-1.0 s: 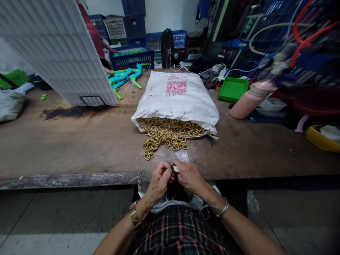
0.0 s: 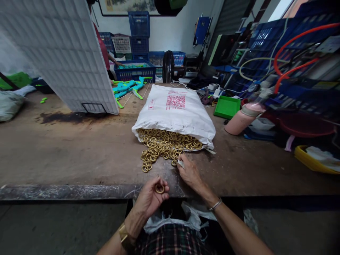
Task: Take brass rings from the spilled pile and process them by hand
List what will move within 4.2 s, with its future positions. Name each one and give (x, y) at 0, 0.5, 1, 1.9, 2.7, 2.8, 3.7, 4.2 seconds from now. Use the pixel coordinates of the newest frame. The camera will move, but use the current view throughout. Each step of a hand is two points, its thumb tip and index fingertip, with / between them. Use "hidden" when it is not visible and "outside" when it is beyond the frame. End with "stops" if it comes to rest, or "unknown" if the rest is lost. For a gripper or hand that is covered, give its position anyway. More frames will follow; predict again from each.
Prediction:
small knife with taped handle: (181, 164) (181, 167) (178, 169) (176, 169) (170, 174) (172, 167) (174, 171) (170, 175)
brass ring: (174, 163) (172, 171) (171, 171) (168, 175) (166, 175) (169, 175) hidden hidden
left hand: (160, 175)/(161, 182) (171, 171)/(171, 171) (171, 173)/(172, 177) (169, 176)/(167, 179) (168, 176)/(166, 180) (169, 177)/(167, 182) (161, 173)/(159, 176) (163, 175)/(160, 180)
right hand: (179, 163)/(177, 162) (173, 168)/(175, 170) (171, 168)/(174, 174) (171, 169)/(172, 176) (174, 177)/(170, 175) (175, 173)/(171, 173) (166, 171)/(169, 176) (163, 175)/(164, 176)

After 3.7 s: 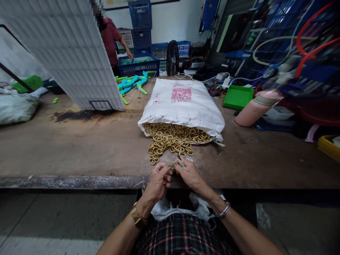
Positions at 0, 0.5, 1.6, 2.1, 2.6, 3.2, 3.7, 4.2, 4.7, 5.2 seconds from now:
small knife with taped handle: (182, 163) (178, 167) (177, 170) (175, 172) (174, 173) (173, 170) (184, 156) (191, 157) (188, 158) (183, 159)
brass ring: (164, 181) (164, 184) (165, 185) (165, 185) (165, 185) (167, 187) (168, 189) (167, 182) hidden hidden
brass ring: (172, 166) (170, 168) (170, 170) (169, 170) (169, 170) (167, 171) (171, 179) (170, 177) hidden hidden
brass ring: hidden hidden hidden hidden hidden hidden hidden (183, 161) (180, 169) (180, 174)
left hand: (169, 165)/(166, 168) (170, 167)/(168, 171) (170, 169)/(169, 171) (169, 170)/(167, 172) (170, 168)/(168, 172) (168, 169)/(166, 172) (172, 177)/(175, 174) (173, 166)/(171, 170) (176, 162)/(177, 157) (176, 167)/(181, 165)
right hand: (173, 163)/(177, 168) (170, 167)/(171, 168) (179, 173)/(176, 173) (181, 175)/(174, 173) (181, 175)/(175, 173) (180, 168)/(176, 168) (183, 157)/(182, 152) (186, 158)/(185, 159) (180, 164)/(183, 165) (178, 169)/(180, 167)

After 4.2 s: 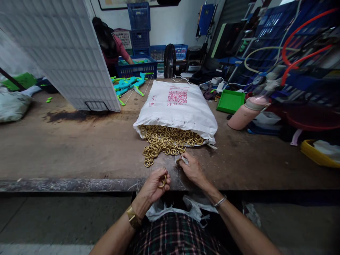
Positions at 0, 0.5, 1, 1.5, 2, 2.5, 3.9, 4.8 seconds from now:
small knife with taped handle: (184, 159) (181, 161) (177, 161) (182, 157) (176, 158) (175, 161) (171, 168) (175, 162)
brass ring: (177, 163) (173, 171) (174, 176) (166, 164) (168, 165) (167, 166) (167, 168) hidden
left hand: (167, 168)/(165, 173) (170, 165)/(171, 159) (170, 170)/(174, 168) (164, 163)/(165, 167) (167, 166)/(169, 167) (168, 165)/(167, 168) (167, 167)/(166, 172) (163, 164)/(164, 169)
right hand: (180, 160)/(179, 161) (173, 167)/(177, 167) (171, 172)/(174, 169) (174, 157)/(175, 161) (170, 159)/(174, 166) (168, 162)/(171, 167) (174, 173)/(169, 171) (167, 165)/(168, 169)

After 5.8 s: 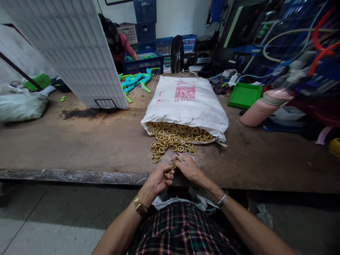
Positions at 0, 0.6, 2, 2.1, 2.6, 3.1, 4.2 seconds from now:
small knife with taped handle: (181, 159) (179, 160) (183, 147) (183, 147) (187, 152) (184, 158) (178, 168)
bunch of brass rings: (169, 171) (169, 172) (166, 179) (165, 180) hidden hidden hidden
brass ring: hidden hidden hidden hidden (180, 157) (175, 164) (173, 167)
left hand: (172, 164)/(171, 166) (172, 167)/(172, 168) (168, 165)/(171, 170) (168, 164)/(168, 172) (175, 165)/(175, 160) (176, 164)/(176, 169) (172, 165)/(171, 171)
right hand: (174, 160)/(174, 163) (172, 162)/(173, 168) (182, 147)/(181, 147) (183, 148)/(181, 147) (182, 155)/(180, 155) (176, 160)/(178, 165) (182, 172)/(177, 172)

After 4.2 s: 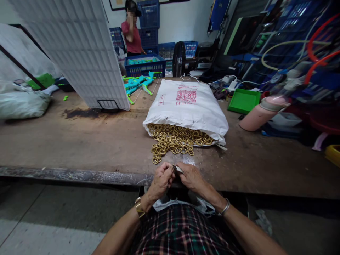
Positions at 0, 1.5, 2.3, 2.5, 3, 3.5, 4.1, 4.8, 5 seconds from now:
small knife with taped handle: (178, 169) (183, 154) (189, 165) (188, 167) (188, 164) (186, 168) (181, 175) (196, 152) (193, 146)
brass ring: hidden hidden (181, 167) (179, 172) (179, 171) (177, 174) (177, 174) hidden hidden
left hand: (173, 166)/(172, 172) (172, 180)/(173, 176) (176, 168)/(173, 166) (180, 170)/(180, 172) (180, 171)/(178, 176) (178, 174)/(178, 180) (178, 173)/(176, 179) (185, 199)/(181, 205) (182, 193)/(178, 197)
right hand: (182, 173)/(178, 174) (184, 155)/(184, 152) (183, 165)/(184, 170) (182, 169)/(183, 173) (180, 167)/(182, 175) (179, 171)/(180, 174) (184, 179)/(178, 177) (194, 153)/(195, 150) (192, 147)/(193, 147)

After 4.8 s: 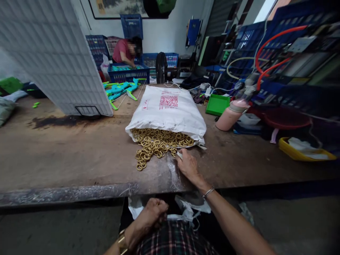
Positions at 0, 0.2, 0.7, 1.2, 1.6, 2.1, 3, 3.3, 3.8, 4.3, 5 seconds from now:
small knife with taped handle: (179, 154) (177, 149) (180, 163) (172, 173) (172, 169) (166, 178) (170, 168) (179, 151) (171, 165) (166, 168) (164, 175)
brass ring: hidden hidden (172, 163) (163, 177) (163, 178) (161, 177) (164, 182) hidden hidden hidden hidden
brass ring: hidden hidden hidden hidden hidden hidden hidden hidden (163, 167) (159, 174) (157, 175)
left hand: (170, 204)/(167, 211) (168, 198)/(164, 203) (170, 197)/(170, 199) (163, 175)/(162, 182) (162, 177)/(163, 182) (159, 175)/(161, 182) (163, 181)/(165, 189) (161, 179)/(162, 181) (159, 172)/(159, 171) (158, 173)/(159, 180) (157, 173)/(156, 181)
right hand: (178, 155)/(179, 153) (175, 150)/(177, 150) (174, 162)/(174, 164) (165, 173)/(167, 178) (165, 172)/(167, 178) (168, 182)/(163, 180) (174, 172)/(171, 169) (177, 152)/(179, 151) (167, 163)/(167, 165) (159, 169)/(162, 175) (166, 179)/(162, 178)

